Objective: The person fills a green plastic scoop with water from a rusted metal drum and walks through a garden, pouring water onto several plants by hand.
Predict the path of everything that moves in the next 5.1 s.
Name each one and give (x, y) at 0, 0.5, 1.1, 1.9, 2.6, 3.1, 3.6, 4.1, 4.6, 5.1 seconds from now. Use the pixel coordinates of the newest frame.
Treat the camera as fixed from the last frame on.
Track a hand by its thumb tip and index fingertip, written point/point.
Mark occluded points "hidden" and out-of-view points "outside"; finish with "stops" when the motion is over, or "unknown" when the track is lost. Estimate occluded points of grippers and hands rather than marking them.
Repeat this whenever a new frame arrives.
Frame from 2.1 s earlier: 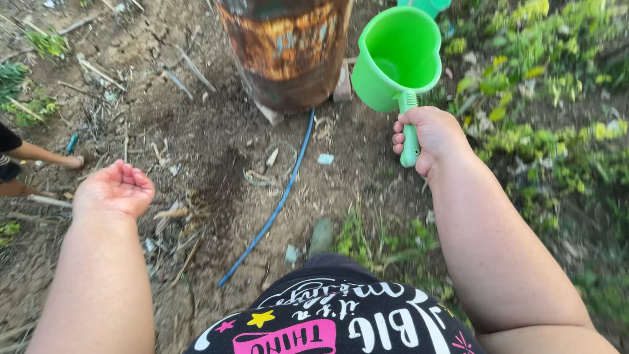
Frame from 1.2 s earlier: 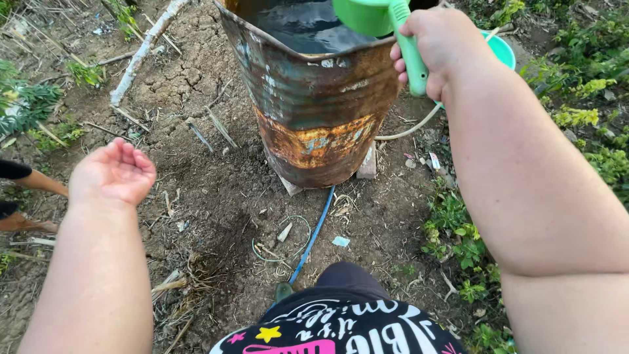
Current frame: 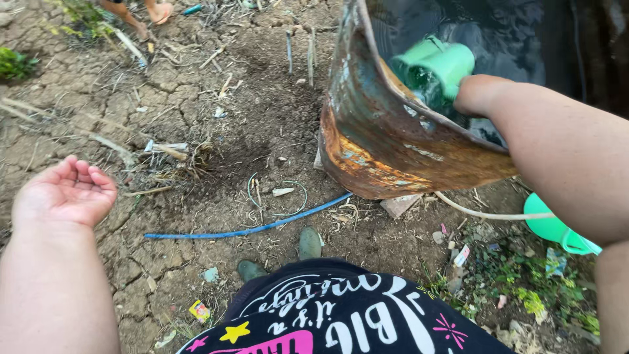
green plastic scoop: (433, 71) (466, 29) outside outside outside outside outside outside outside outside
left hand: (65, 162)/(70, 160) (54, 146)/(62, 143) (21, 188)/(25, 183) outside outside outside outside outside outside outside
right hand: (462, 105)/(468, 103) (495, 67)/(501, 68) outside (88, 224)/(85, 220) outside outside outside outside outside outside

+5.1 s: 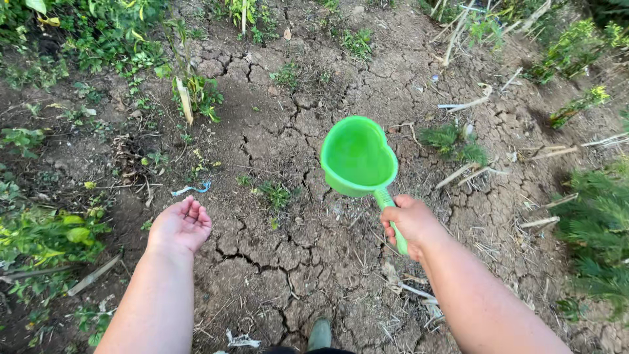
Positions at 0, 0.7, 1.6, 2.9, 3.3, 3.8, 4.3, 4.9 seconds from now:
green plastic scoop: (360, 162) (347, 60) outside outside outside outside outside outside
left hand: (185, 201)/(191, 198) (213, 96)/(217, 95) outside outside outside outside outside outside
right hand: (382, 219)/(384, 216) (365, 98)/(368, 96) outside outside outside outside outside outside

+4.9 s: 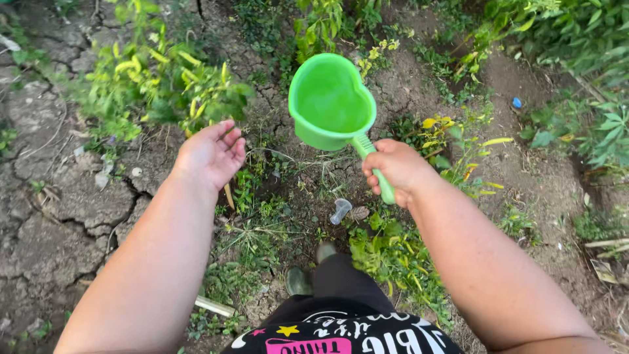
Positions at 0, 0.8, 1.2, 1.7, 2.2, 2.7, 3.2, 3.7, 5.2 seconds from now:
green plastic scoop: (333, 108) (443, 4) outside outside outside outside outside outside outside
left hand: (224, 125)/(230, 125) (325, 1)/(328, 6) outside outside outside outside outside outside outside
right hand: (364, 168)/(364, 161) (456, 52)/(457, 52) (472, 19)/(469, 22) outside outside outside outside outside outside

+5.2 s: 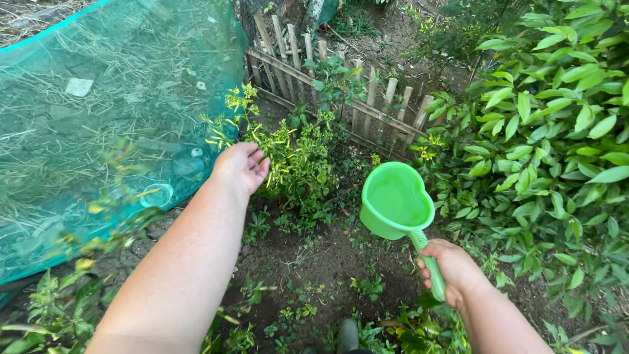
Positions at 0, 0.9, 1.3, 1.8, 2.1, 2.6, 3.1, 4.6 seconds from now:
green plastic scoop: (397, 206) (404, 142) (384, 99) (368, 63) (370, 58) (368, 45) (345, 24) (320, 0)
left hand: (254, 145)/(252, 145) (271, 113)/(272, 115) (265, 81)/(268, 84) (287, 61)/(290, 63) (300, 60)/(302, 62) (302, 54)/(306, 56) (308, 40)/(310, 42) (302, 34)/(304, 36)
right hand: (422, 249)/(421, 250) (424, 173)/(423, 174) (402, 126)/(402, 127) (389, 86)/(388, 87) (392, 78)/(391, 79) (389, 62)/(389, 63) (367, 39)/(367, 40) (335, 16)/(336, 19)

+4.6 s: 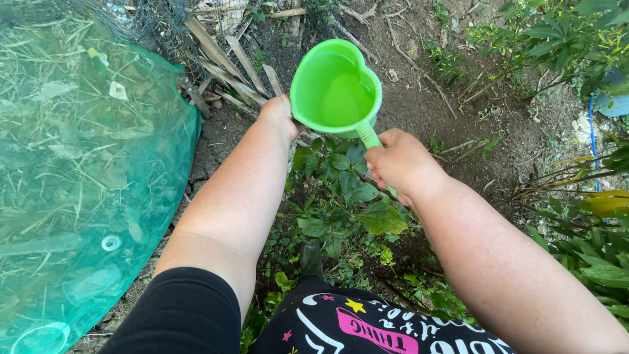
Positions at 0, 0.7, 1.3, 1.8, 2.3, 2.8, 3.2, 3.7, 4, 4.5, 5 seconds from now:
green plastic scoop: (338, 93) (330, 71) (320, 61) (315, 53) (327, 49) (333, 51) (316, 52) (319, 54) (324, 51) (306, 54) (311, 51)
left hand: (291, 100)/(297, 95) (288, 86)/(294, 85) (284, 82)/(288, 82) (281, 74)/(287, 74) (294, 71)/(297, 72) (295, 76)/(298, 76) (286, 79)/(286, 78) (283, 84)/(285, 84) (292, 83)/(293, 82) (280, 86)/(279, 87) (285, 83)/(286, 82)
right hand: (368, 157)/(368, 155) (357, 133)/(359, 133) (349, 121)/(353, 114) (346, 113)/(351, 106) (356, 111)/(365, 102) (359, 112)/(370, 104) (346, 113)/(356, 103) (350, 115)/(362, 105) (354, 113)/(367, 103) (340, 115)/(354, 103) (344, 114)/(358, 101)

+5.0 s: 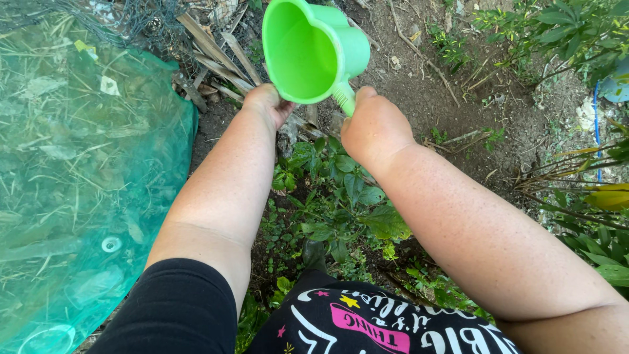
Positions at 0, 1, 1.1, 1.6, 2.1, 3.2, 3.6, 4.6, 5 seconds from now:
green plastic scoop: (314, 54) (302, 56) (307, 55) (318, 54) (299, 54) (290, 50) (289, 44) (270, 51) (279, 55)
left hand: (285, 83)/(286, 82) (276, 84)/(277, 85) (279, 86)/(278, 85) (286, 91)/(288, 92) (274, 94)/(274, 92) (273, 88)/(275, 90) (274, 88)/(276, 87) (267, 95)/(266, 94) (269, 99)/(270, 96)
right hand: (350, 121)/(365, 107) (346, 121)/(353, 107) (349, 120)/(357, 107) (361, 122)/(366, 110) (347, 126)/(350, 110) (343, 128)/(345, 108) (342, 124)/(345, 106) (332, 132)/(334, 112) (342, 140)/(342, 117)

